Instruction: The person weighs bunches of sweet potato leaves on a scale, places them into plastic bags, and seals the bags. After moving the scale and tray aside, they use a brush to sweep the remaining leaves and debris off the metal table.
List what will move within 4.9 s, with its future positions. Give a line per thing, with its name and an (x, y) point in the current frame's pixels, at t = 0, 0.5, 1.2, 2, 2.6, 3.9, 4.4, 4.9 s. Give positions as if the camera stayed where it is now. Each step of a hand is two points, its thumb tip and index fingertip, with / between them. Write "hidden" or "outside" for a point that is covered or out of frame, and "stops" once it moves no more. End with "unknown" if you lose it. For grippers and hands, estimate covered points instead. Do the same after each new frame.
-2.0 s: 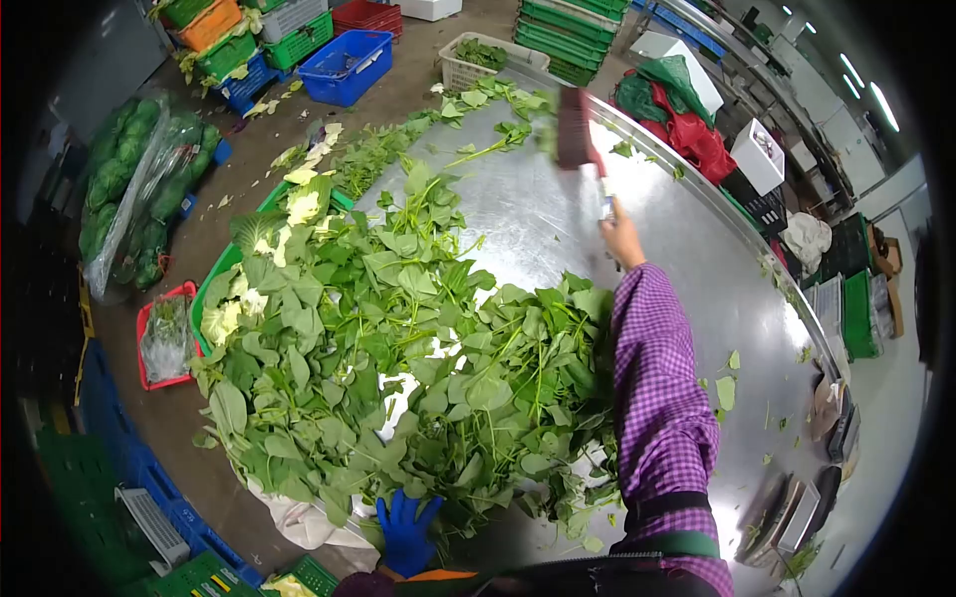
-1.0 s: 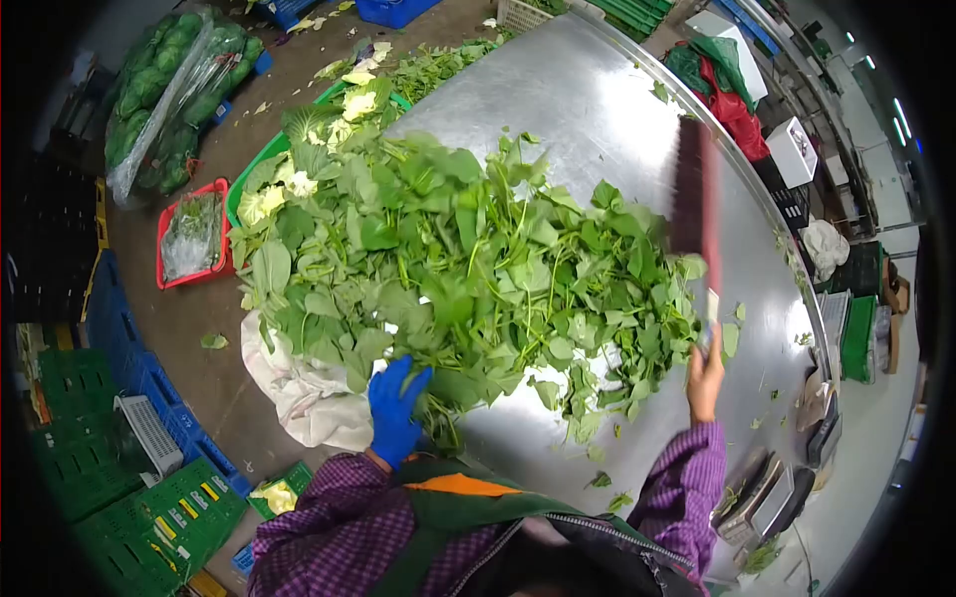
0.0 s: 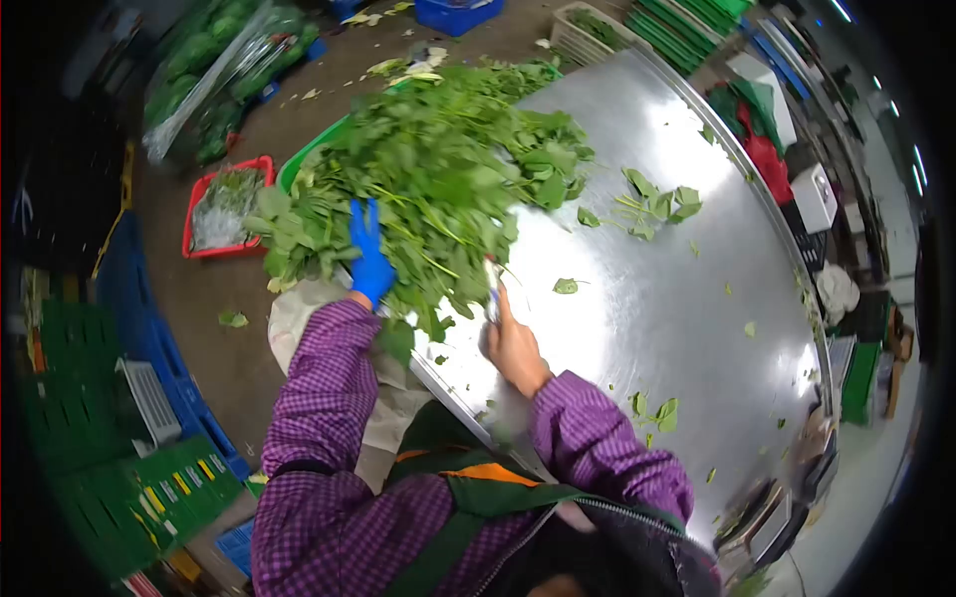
red hand brush: (490, 269) (550, 134) (520, 190) (784, 494) (805, 453) (814, 440) (830, 420) (820, 450)
pile of sweet potato leaves: (421, 187) (393, 127) (414, 148) stops
left hand: (383, 252)/(372, 200) (357, 197)/(329, 162) (416, 300)/(412, 267) (563, 396)/(570, 365) (695, 457)/(707, 435) (709, 455)/(723, 436) stops
right hand: (494, 330)/(507, 287) (582, 266)/(586, 220) (532, 298)/(533, 273) (747, 504)/(755, 506) (775, 473)/(780, 470) (796, 442)/(798, 443) (807, 440)/(813, 435) (795, 467)/(802, 465)

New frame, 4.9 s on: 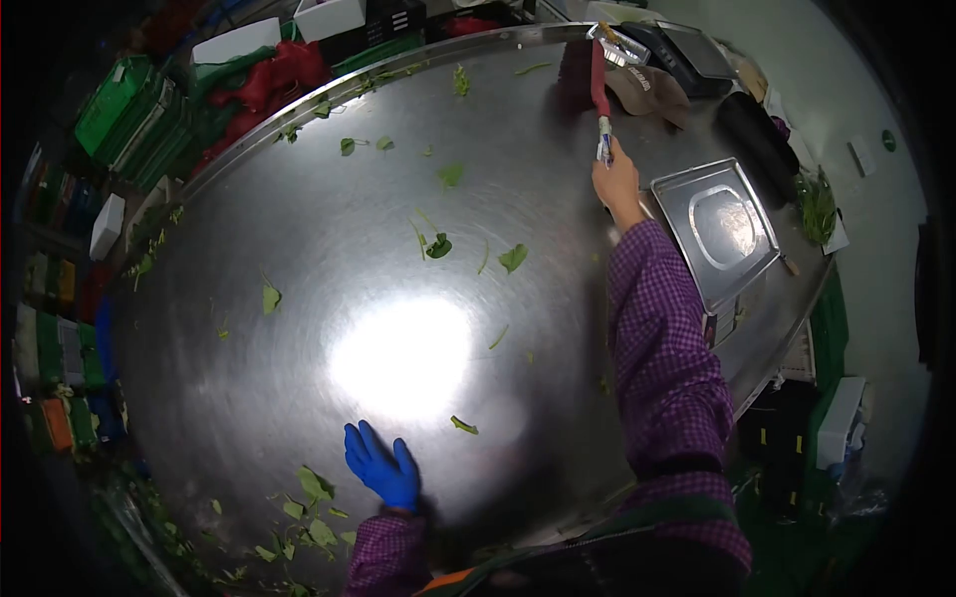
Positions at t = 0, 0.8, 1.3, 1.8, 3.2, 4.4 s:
red hand brush: (592, 90) (446, 106) (184, 263) (145, 304) (150, 468) (177, 505)
left hand: (397, 443)/(362, 426) (397, 444)/(360, 427) (357, 486)/(339, 465) (242, 584)/(227, 585) (240, 578)/(234, 579) (283, 587)/(274, 588)
right hand: (601, 165)/(612, 137) (466, 192)/(472, 161) (255, 325)/(249, 294) (180, 349)/(175, 328) (198, 477)/(180, 460) (246, 514)/(229, 497)

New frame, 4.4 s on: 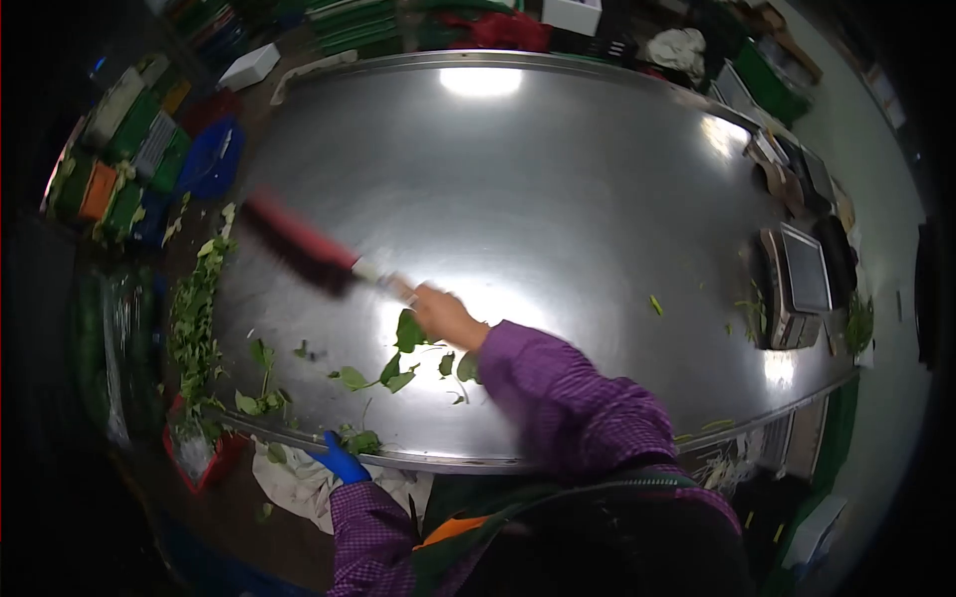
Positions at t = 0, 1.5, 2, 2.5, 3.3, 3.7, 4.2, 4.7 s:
red hand brush: (317, 254) (833, 329) (838, 358) (816, 378) (805, 282) (796, 259) (792, 309) (825, 346)
digital scale with steel tray: (793, 284) (793, 284) (793, 284) (791, 291) (808, 370) (764, 374) (802, 385) (826, 313)
left hand: (329, 434)/(309, 434) (649, 402)/(638, 382) (772, 308)/(767, 293) (791, 304)/(783, 298) (801, 434)/(786, 419) (757, 457)/(744, 446) (792, 464)/(769, 457) (822, 339)/(807, 330)
right hand: (416, 302)/(404, 277) (829, 393)/(836, 369) (818, 415)/(826, 399) (812, 439)/(818, 421) (816, 318)/(819, 301) (803, 303)/(803, 284) (805, 340)/(806, 319) (828, 392)/(831, 373)

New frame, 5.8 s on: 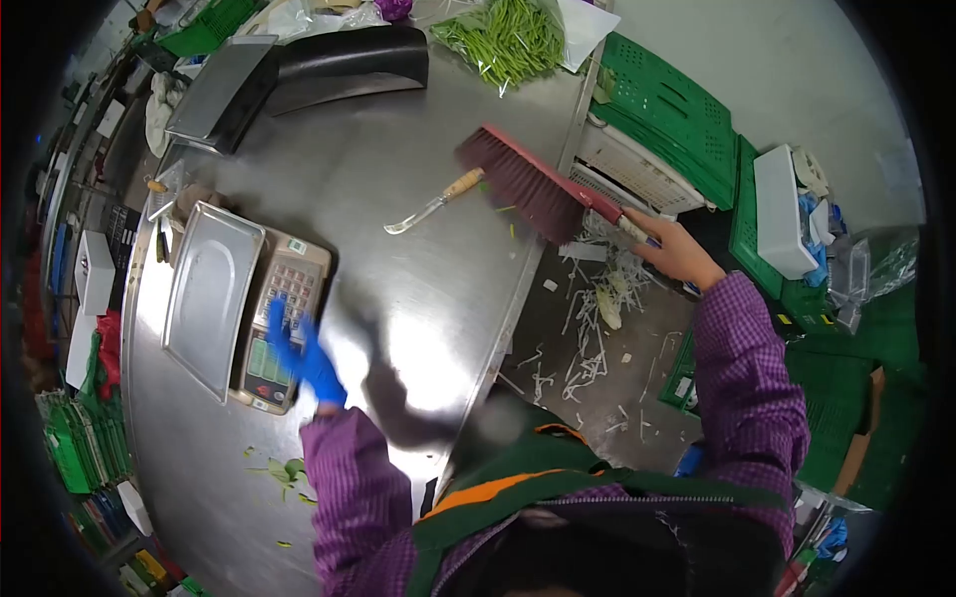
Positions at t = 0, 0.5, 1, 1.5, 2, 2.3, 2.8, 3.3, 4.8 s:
red hand brush: (545, 187) (548, 333) (454, 433) (382, 463) (291, 502) (251, 496) (217, 442) (282, 445) (356, 584)
curved knife with wooden handle: (438, 201) (397, 214) (368, 203) stops
left hand: (301, 321)/(277, 305) (387, 224)/(388, 218) (284, 293)/(265, 269) (325, 561)/(315, 554) outside/(375, 595) outside (431, 586)/(424, 581) (450, 569)/(449, 563) (452, 559)/(449, 553)
right hand: (634, 241)/(627, 197) (670, 349)/(640, 314) (579, 441)/(545, 415) (470, 478)/(445, 453) (349, 505)/(327, 487) (314, 508)/(288, 493) (259, 462)/(246, 445) (380, 489)/(364, 461) (428, 568)/(396, 565)

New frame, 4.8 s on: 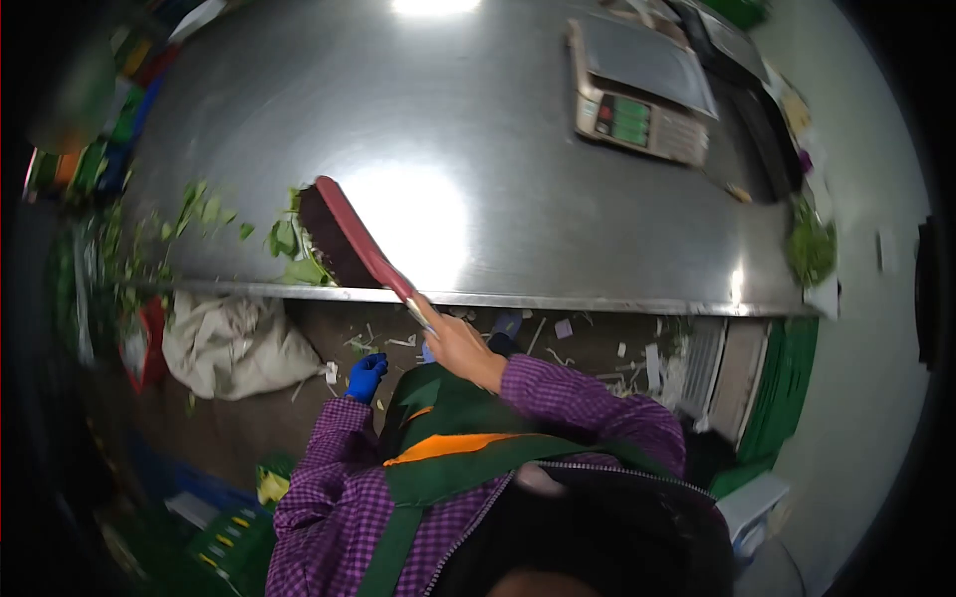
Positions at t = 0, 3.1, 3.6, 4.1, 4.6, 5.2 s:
red hand brush: (358, 246) (159, 174) (283, 97) (112, 241) (250, 199) (433, 219)
right hand: (439, 335)/(431, 292) (147, 203)/(142, 188) (211, 174)/(212, 148) (121, 267)/(114, 251) (222, 288)/(220, 253) (514, 354)/(512, 325)

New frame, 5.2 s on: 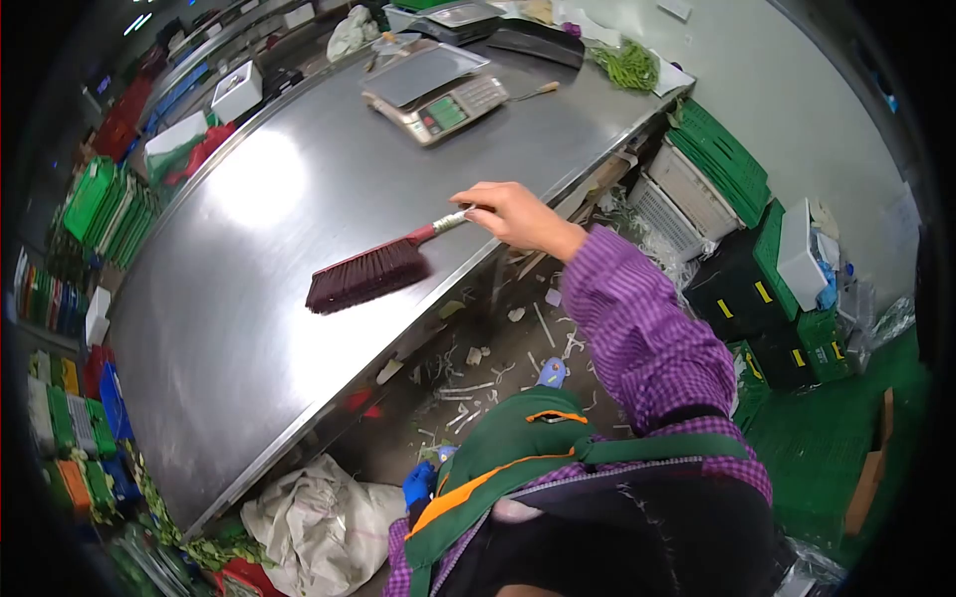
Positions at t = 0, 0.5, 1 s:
red hand brush: (385, 264) (437, 214) (437, 214)
left hand: (422, 467)/(424, 463) (570, 292)/(569, 285) (587, 185)/(587, 181)
right hand: (478, 217)/(460, 203) (825, 207)/(825, 200) (736, 40)/(734, 42)

